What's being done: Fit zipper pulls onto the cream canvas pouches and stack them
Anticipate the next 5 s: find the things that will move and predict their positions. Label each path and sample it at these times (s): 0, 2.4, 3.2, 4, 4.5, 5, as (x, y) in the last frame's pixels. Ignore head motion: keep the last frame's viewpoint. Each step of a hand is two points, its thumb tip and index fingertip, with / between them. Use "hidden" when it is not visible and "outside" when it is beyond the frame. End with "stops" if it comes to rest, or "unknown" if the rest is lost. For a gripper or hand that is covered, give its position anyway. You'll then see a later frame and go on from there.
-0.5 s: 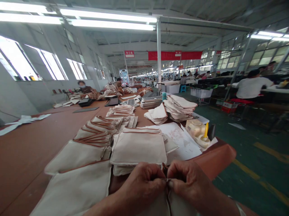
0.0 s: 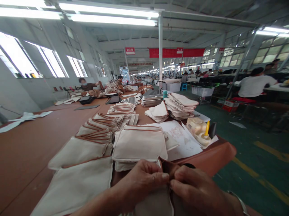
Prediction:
cream canvas pouch with brown zipper: (159, 199) (184, 181) (172, 193) (175, 184) (175, 178) (174, 174)
left hand: (169, 176)/(165, 190) (168, 198)/(146, 186) (168, 187)/(168, 179) (174, 172)/(170, 175) (167, 168)/(171, 172) (166, 163)/(167, 164)
right hand: (177, 194)/(170, 194) (198, 150)/(194, 140) (177, 176)/(177, 181) (172, 168)/(177, 173) (173, 166)/(176, 166) (173, 160)/(177, 164)

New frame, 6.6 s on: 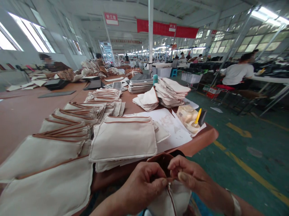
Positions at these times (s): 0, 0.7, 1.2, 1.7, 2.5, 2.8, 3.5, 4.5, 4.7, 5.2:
cream canvas pouch with brown zipper: (172, 198) (178, 204) (178, 211) (172, 211) outside outside outside outside outside outside
left hand: (171, 183)/(164, 189) (175, 189)/(164, 194) (176, 197)/(172, 200) (173, 193)/(172, 193) (175, 203)/(172, 203) (177, 200)/(171, 203) outside/(168, 215) (176, 209)/(176, 207) (175, 211)/(174, 210) outside
right hand: (176, 174)/(171, 176) (177, 169)/(181, 188) (170, 174)/(180, 187) (181, 190)/(174, 193) (179, 197)/(177, 208) (174, 195)/(177, 205) (173, 199)/(184, 210) (183, 207)/(173, 207) (180, 200)/(175, 209) (185, 181)/(184, 195)

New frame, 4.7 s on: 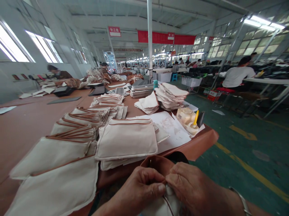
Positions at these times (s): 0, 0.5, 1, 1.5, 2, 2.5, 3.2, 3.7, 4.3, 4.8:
cream canvas pouch with brown zipper: (166, 203) (169, 202) (169, 198) (168, 200) (168, 202) (160, 204) (169, 204) (162, 206) (162, 207) (170, 210)
left hand: (169, 189)/(169, 194) (172, 196)/(167, 201) (167, 189)/(164, 192) (158, 189)/(162, 191) (159, 181)/(159, 189) (161, 177)/(155, 187) (162, 193)/(164, 197) (163, 179)/(157, 196) (165, 184)/(162, 201) (168, 208)/(159, 210)
right hand: (174, 184)/(170, 192) (178, 169)/(178, 180) (168, 171)/(178, 185) (165, 170)/(172, 183) (174, 195)/(168, 182) (169, 191)/(160, 195) (165, 172)/(169, 182) (167, 194)/(167, 194) (170, 188)/(167, 196) (164, 182)/(169, 188)

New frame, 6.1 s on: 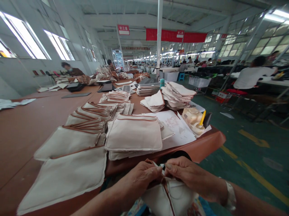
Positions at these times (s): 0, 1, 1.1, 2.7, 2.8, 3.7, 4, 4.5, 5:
cream canvas pouch with brown zipper: (168, 197) (176, 198) (178, 198) (149, 91) (149, 97) (151, 100) stops
cream canvas pouch with brown zipper: (134, 133) (134, 133) (134, 133) (134, 133) (134, 133) (133, 136) (133, 143) (128, 150) (114, 169)
cream canvas pouch with brown zipper: hidden hidden hidden hidden hidden hidden hidden (138, 134) (130, 131)
left hand: (165, 167)/(156, 188) (174, 184)/(166, 195) (176, 190)/(170, 199) unknown
right hand: (166, 164)/(170, 180) (174, 182)/(182, 191) (177, 167)/(180, 184) (162, 85)/(162, 86) (160, 94)/(160, 95) (167, 127)/(166, 128) (158, 121)/(155, 122) (146, 127)/(146, 125) (148, 130)/(142, 123)

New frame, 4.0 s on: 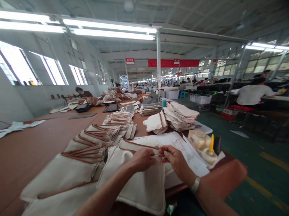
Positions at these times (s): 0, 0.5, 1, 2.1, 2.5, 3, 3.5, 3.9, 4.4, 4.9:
cream canvas pouch with brown zipper: (135, 179) (129, 194) outside outside outside outside outside outside outside outside
cream canvas pouch with brown zipper: hidden (141, 165) (134, 167) stops
right hand: (163, 151)/(160, 150) (150, 156)/(150, 153) (153, 164)/(146, 155) outside (159, 214)/outside (155, 213)/(158, 212) (163, 206)/outside (165, 213)/outside (170, 215)/outside outside

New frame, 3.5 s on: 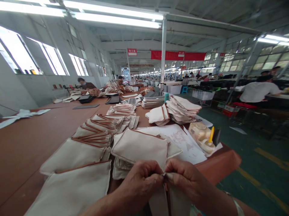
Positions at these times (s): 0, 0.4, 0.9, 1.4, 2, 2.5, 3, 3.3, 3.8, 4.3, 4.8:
cream canvas pouch with brown zipper: (168, 201) (172, 204) (174, 207) (173, 211) (178, 213) (177, 215) outside outside (219, 215) (194, 210) (180, 212)
left hand: (162, 181)/(161, 187) (166, 182)/(163, 189) (172, 188)/(171, 191) (169, 169)/(171, 195) (183, 195)/(174, 212) (180, 197)/(173, 207) (175, 193)/(169, 211) (181, 208)/(177, 213) outside (171, 201)/(166, 187) (191, 202)/(174, 196)
right hand: (168, 175)/(169, 183) (169, 180)/(172, 183) (174, 183)/(173, 185) (183, 196)/(178, 200) (187, 187)/(182, 190) (182, 194)/(186, 204) (185, 198)/(187, 207) (185, 204)/(186, 205) (214, 172)/(213, 176) (204, 196)/(216, 204) (192, 205)/(186, 196)

